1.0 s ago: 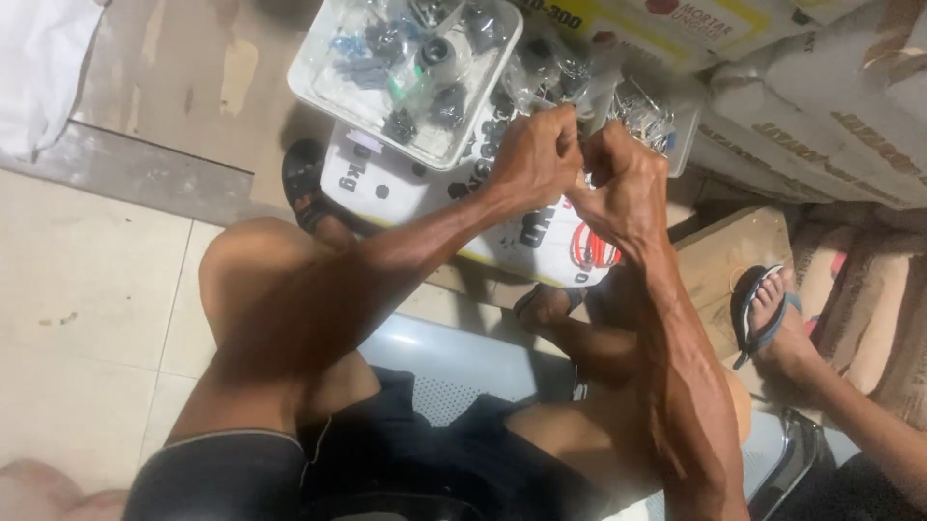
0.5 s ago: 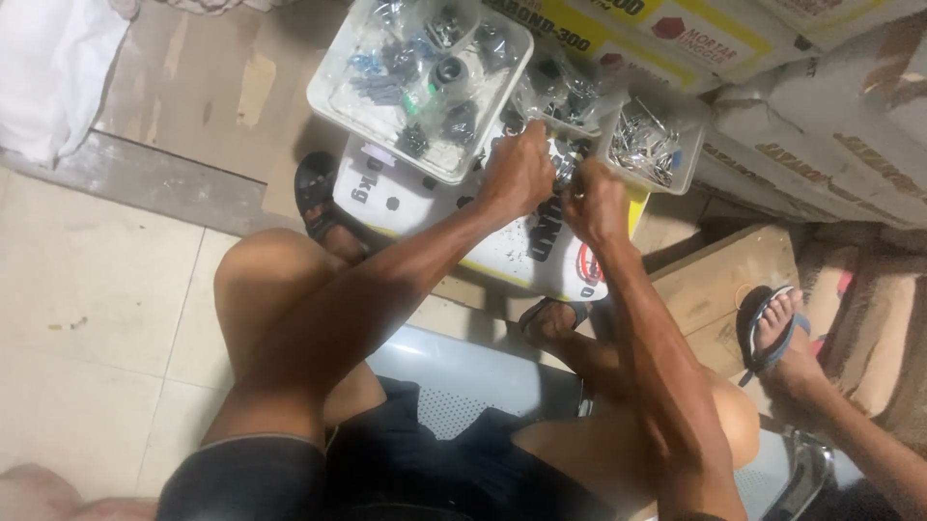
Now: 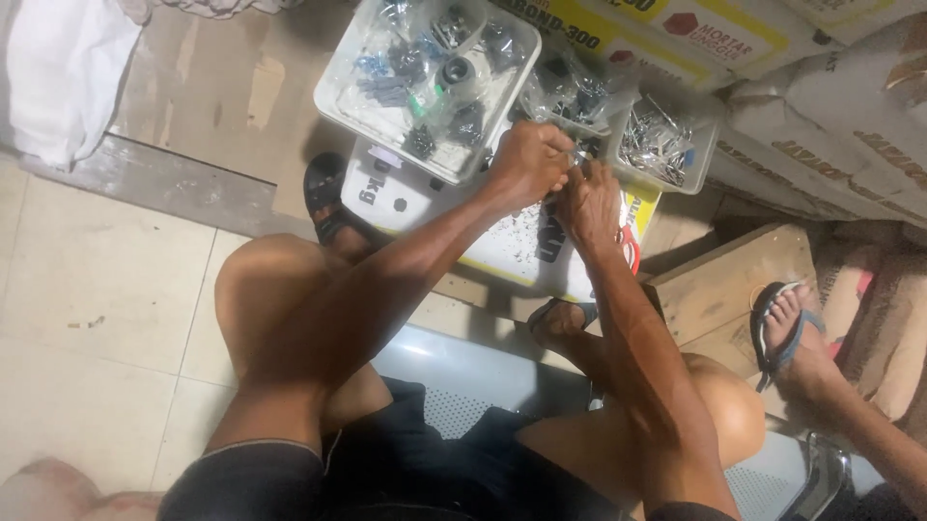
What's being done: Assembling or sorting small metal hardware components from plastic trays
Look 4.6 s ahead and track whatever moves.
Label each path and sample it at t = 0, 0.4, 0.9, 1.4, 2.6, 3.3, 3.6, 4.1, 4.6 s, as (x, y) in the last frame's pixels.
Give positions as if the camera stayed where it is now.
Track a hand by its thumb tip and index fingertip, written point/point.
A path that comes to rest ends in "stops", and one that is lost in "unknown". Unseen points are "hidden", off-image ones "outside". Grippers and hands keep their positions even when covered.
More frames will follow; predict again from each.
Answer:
small metal pin: hidden hidden hidden hidden hidden (606, 171) (634, 194) (596, 178) (591, 166)
left hand: (570, 159)/(573, 148) (564, 150)/(572, 152) (582, 143)/(592, 141) (588, 141)/(597, 137) (543, 165)/(545, 170) (524, 209)/(524, 207) (559, 181)/(553, 183) (574, 153)/(576, 137) (578, 161)/(593, 155)
right hand: (566, 186)/(569, 183) (572, 205)/(576, 195) (629, 183)/(612, 184) (623, 175)/(609, 179) (547, 186)/(552, 162) (617, 182)/(615, 173) (639, 204)/(636, 187) (608, 191)/(609, 177) (597, 178)/(604, 155)

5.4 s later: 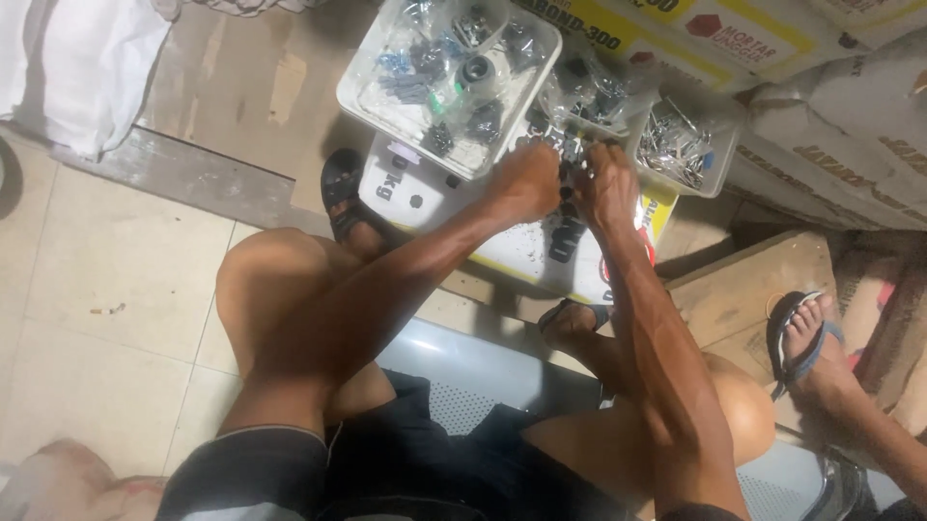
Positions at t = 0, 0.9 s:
left hand: (557, 190)/(546, 189) (539, 187)/(543, 186)
right hand: (576, 171)/(585, 163) (628, 197)/(628, 189)

